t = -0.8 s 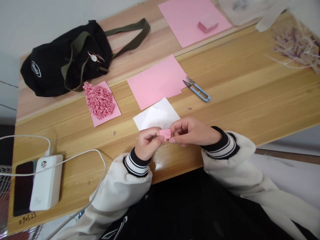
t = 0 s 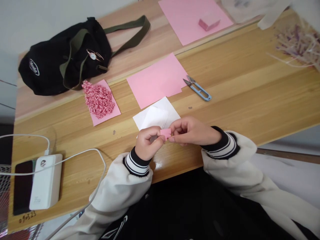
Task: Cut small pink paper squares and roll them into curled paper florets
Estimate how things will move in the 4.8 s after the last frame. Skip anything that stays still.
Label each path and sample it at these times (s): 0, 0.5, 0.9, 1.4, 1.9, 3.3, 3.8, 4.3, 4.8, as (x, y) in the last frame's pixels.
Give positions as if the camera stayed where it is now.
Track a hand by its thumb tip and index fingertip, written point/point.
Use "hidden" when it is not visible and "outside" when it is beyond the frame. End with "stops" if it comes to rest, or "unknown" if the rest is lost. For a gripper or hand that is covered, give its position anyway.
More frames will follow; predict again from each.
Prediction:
small pink paper piece: (166, 133) (166, 133) (167, 134) (167, 134) (168, 134) (169, 136) (169, 135) (171, 136) (174, 141)
left hand: (166, 136)/(160, 145) (166, 136)/(161, 145) (167, 136)/(162, 146) (167, 137)/(163, 146) (167, 137)/(164, 146) (169, 137)/(165, 142) (169, 136)/(163, 141) (169, 137)/(167, 140) (154, 127)/(154, 121)
right hand: (167, 142)/(170, 140) (167, 141)/(171, 141) (169, 143)/(172, 142) (169, 141)/(171, 140) (169, 140)/(173, 141) (172, 147)/(173, 143) (170, 143)/(171, 142) (171, 144)/(174, 142) (173, 148)/(178, 144)

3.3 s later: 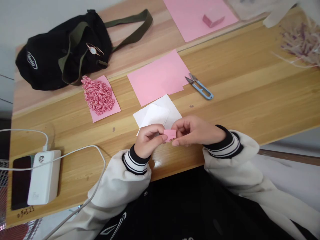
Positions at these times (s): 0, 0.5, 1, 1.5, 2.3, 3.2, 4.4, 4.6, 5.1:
small pink paper piece: (170, 134) (170, 133) (172, 135) (175, 139) (170, 136) (175, 161) (178, 166) (170, 153) (169, 130)
left hand: (170, 135)/(165, 140) (169, 134)/(163, 139) (170, 135)/(167, 138) (155, 125)/(154, 118) (154, 124)/(154, 120) (153, 126)/(165, 125) (155, 133)/(165, 116) (158, 130)/(165, 117) (162, 131)/(168, 132)
right hand: (172, 146)/(173, 141) (171, 141)/(172, 140) (172, 142)/(175, 141) (174, 146)/(178, 142) (169, 139)/(173, 139) (177, 163)/(177, 163) (179, 167)/(178, 166) (172, 158)/(174, 156) (169, 136)/(174, 134)

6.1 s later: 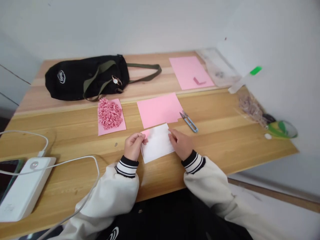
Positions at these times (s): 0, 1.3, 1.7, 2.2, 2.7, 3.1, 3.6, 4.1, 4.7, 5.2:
small pink paper piece: (146, 134) (162, 125) (161, 127) stops
left hand: (144, 135)/(145, 141) (161, 126)/(163, 133) (161, 129)/(161, 136) stops
right hand: (170, 135)/(169, 130) (166, 121)/(166, 128) (166, 123)/(165, 132) (163, 127)/(166, 131) stops

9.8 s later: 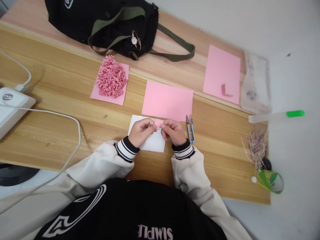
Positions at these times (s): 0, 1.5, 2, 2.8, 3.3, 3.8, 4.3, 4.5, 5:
small pink paper piece: (158, 123) (159, 124) (160, 124) (161, 131) (162, 130) (160, 129) (160, 129) (160, 129) (158, 129)
left hand: (158, 126)/(154, 131) (158, 126)/(155, 132) (156, 126)/(156, 125) (159, 131)/(159, 133) (161, 132)/(159, 133) (160, 131)/(156, 133) (159, 131)/(156, 133) (159, 131)/(155, 133) (156, 131)/(154, 135)
right hand: (161, 125)/(162, 129) (161, 127)/(163, 129) (160, 128)/(163, 129) (159, 135)/(164, 133) (158, 137)/(164, 133) (162, 130)/(161, 131) (161, 132)/(160, 132) (162, 130)/(161, 131) (164, 129)/(163, 130)

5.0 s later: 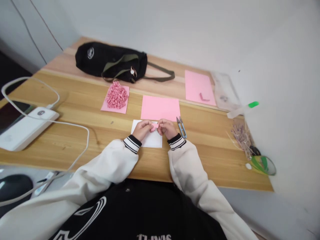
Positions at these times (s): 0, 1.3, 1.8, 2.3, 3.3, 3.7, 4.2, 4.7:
right hand: (160, 125)/(159, 127) (167, 117)/(163, 122) (167, 115)/(165, 120) (166, 115)/(163, 118) (164, 116)/(161, 117) (163, 116)/(160, 117) (166, 118)/(165, 121) (165, 118)/(164, 120)

